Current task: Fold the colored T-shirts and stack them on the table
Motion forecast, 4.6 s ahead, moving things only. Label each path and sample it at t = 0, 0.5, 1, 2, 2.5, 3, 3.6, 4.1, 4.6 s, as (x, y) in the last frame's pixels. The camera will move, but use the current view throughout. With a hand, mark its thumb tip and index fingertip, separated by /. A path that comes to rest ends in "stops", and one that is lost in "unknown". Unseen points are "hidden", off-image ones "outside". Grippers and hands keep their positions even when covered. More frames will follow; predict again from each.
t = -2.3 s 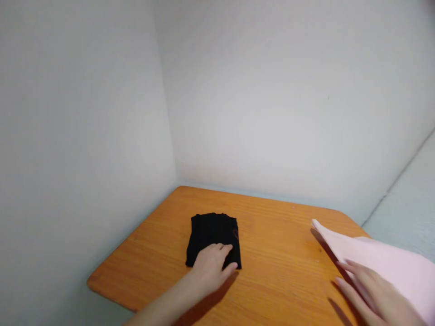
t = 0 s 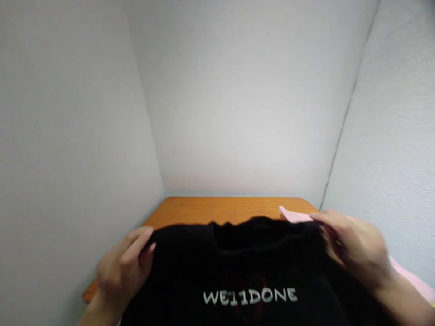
black T-shirt with WE11DONE heart print: (241, 285) (225, 240) (214, 294) (214, 294) (232, 275) (250, 253) (263, 254) (263, 261) (243, 269)
left hand: (160, 224)/(157, 216) (201, 238)/(199, 226) (185, 309)/(183, 280) (205, 233)/(208, 220) outside/(309, 313) (300, 286)/(295, 286) (251, 299)/(254, 322) (253, 313)/outside (198, 237)/(189, 240)
right hand: (310, 222)/(301, 215) (246, 234)/(247, 225) (252, 297)/(251, 265) (230, 230)/(236, 217) (270, 223)/(278, 224) (273, 191)/(278, 198) (232, 205)/(240, 207) (217, 201)/(219, 209) (222, 277)/(222, 248)

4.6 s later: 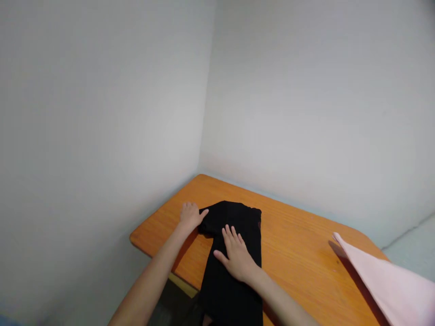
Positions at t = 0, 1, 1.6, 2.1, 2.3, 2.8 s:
black T-shirt with WE11DONE heart print: (235, 254) (184, 256) (184, 256) (205, 269) (199, 268) (203, 262)
left hand: (206, 211)/(198, 211) (195, 244)/(203, 230) outside/(181, 283) (178, 265)/(176, 263) (179, 246)/(171, 243) (190, 233)/(193, 231)
right hand: (215, 251)/(223, 230) (150, 318)/(147, 288) outside (230, 276)/(232, 275) (221, 264)/(228, 264) (238, 261)/(241, 260)

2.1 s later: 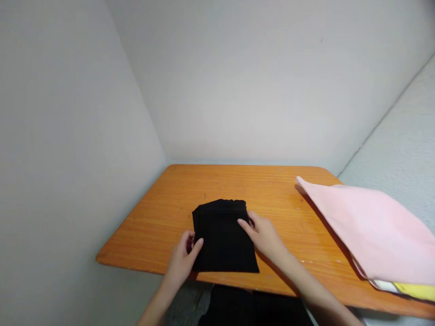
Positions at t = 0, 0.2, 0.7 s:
left hand: (200, 242)/(198, 242) (196, 229)/(187, 229) (201, 215)/(202, 213)
right hand: (244, 233)/(246, 232) (234, 228)/(240, 226) (247, 220)/(250, 219)

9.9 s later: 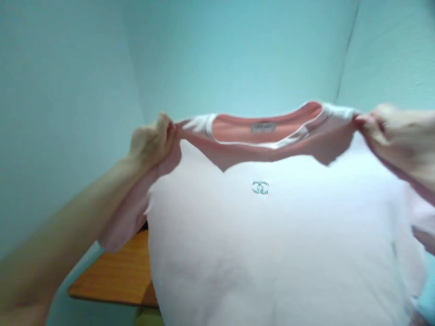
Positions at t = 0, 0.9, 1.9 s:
pink T-shirt: (268, 226) (331, 315) (331, 315)
left hand: (174, 130)/(165, 125) (212, 227)/(209, 226) (245, 238)/(241, 228)
right hand: (351, 141)/(357, 144) (353, 277)/(351, 258) (349, 242)/(350, 231)

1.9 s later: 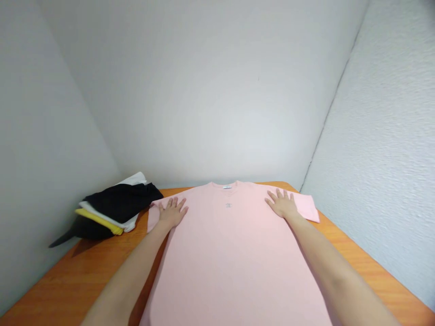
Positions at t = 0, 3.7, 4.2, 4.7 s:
pink T-shirt: (232, 258) (284, 261) (271, 261) (261, 262)
right hand: (266, 199)/(269, 191) (222, 171)/(224, 172) (251, 197)/(250, 193) (231, 212)/(234, 201)

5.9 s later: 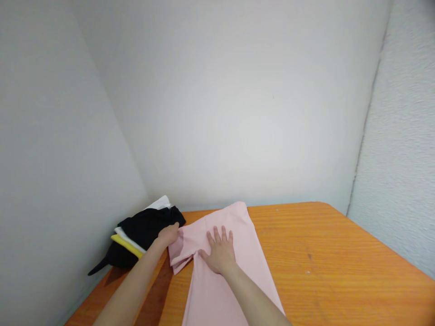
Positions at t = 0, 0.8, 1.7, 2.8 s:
pink T-shirt: (231, 272) (231, 276) (242, 306) outside
left hand: (182, 233)/(178, 231) (209, 209)/(207, 213) (186, 276)/(193, 261) (194, 312)/(209, 308)
right hand: (200, 250)/(208, 233) (200, 253)/(210, 237) outside (343, 317)/outside

